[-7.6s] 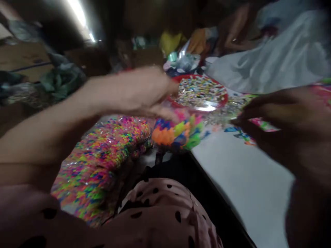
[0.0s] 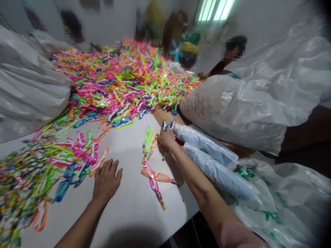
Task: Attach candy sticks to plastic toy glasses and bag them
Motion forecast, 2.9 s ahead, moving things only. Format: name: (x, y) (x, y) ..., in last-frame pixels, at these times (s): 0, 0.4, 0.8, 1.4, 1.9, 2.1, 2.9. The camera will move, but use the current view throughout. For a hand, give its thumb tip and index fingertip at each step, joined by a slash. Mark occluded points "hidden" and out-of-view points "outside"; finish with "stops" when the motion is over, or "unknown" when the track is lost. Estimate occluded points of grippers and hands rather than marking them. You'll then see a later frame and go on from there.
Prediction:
blue toy glasses with candy sticks: (168, 127) (160, 136) (156, 136) stops
right hand: (156, 135)/(161, 134) (155, 146)/(160, 143) (158, 152)/(161, 147) (169, 148)/(169, 144) (161, 149)/(162, 146) (165, 141)/(164, 141) (106, 122)/(109, 114)

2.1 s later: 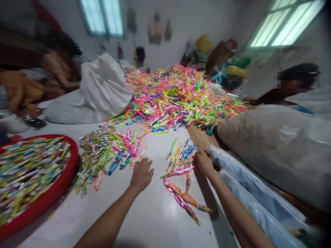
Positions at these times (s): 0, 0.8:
right hand: (197, 157)/(195, 157) (147, 125)/(151, 120)

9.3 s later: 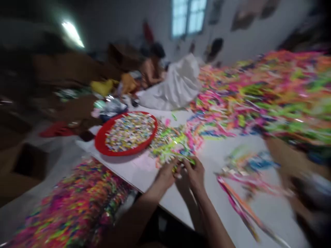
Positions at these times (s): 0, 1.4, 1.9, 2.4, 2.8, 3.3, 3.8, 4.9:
lime green toy glasses: (187, 163) (200, 171) (225, 183) (267, 183) stops
pink toy glasses: hidden hidden hidden hidden hidden hidden (186, 128) (214, 160)
small bunch of wrapped candy sticks: (175, 170) (180, 190) (196, 190) (179, 171) (179, 170) hidden hidden (181, 175)
left hand: (182, 157)/(182, 163) (195, 194)/(192, 192) (204, 194)/(204, 192) (180, 169)/(181, 167) (179, 168)/(179, 166) unknown
right hand: (186, 160)/(185, 162) (195, 182)/(196, 182) (229, 184)/(231, 185) (215, 165)/(216, 163) (208, 134)/(207, 132) (215, 125)/(217, 122) (186, 126)/(187, 124) (200, 173)/(205, 179)

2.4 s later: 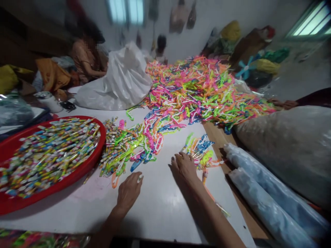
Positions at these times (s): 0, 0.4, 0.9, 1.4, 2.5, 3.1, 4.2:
pink toy glasses: hidden hidden hidden (142, 127) (170, 154) (164, 165) (194, 155)
small bunch of wrapped candy sticks: (140, 178) (140, 177) hidden hidden (138, 189) (143, 200) (152, 203)
right hand: (172, 158)/(172, 155) (163, 129)/(162, 127) (167, 119)/(168, 116) (141, 126)/(142, 122) (157, 181)/(163, 183) (156, 186)/(160, 187) (168, 150)/(166, 147)

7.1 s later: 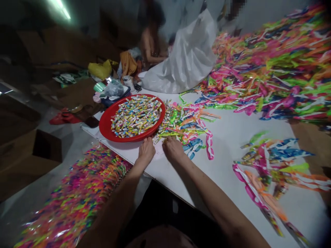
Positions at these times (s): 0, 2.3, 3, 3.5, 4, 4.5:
pink toy glasses: (209, 146) (201, 147) (237, 154) (223, 155) (219, 153) (242, 164)
handful of wrapped candy sticks: (154, 141) (183, 152) (194, 166) (191, 167) (191, 168) (205, 173)
left hand: (151, 145)/(152, 141) (192, 153)/(188, 153) (204, 172)/(200, 164) (207, 174)/(199, 169) (206, 174)/(201, 167) (217, 176)/(216, 177)
right hand: (165, 144)/(165, 145) (204, 145)/(203, 147) (227, 163)/(229, 169) (213, 158)/(217, 166) (210, 160)/(213, 165) (241, 167)/(244, 173)

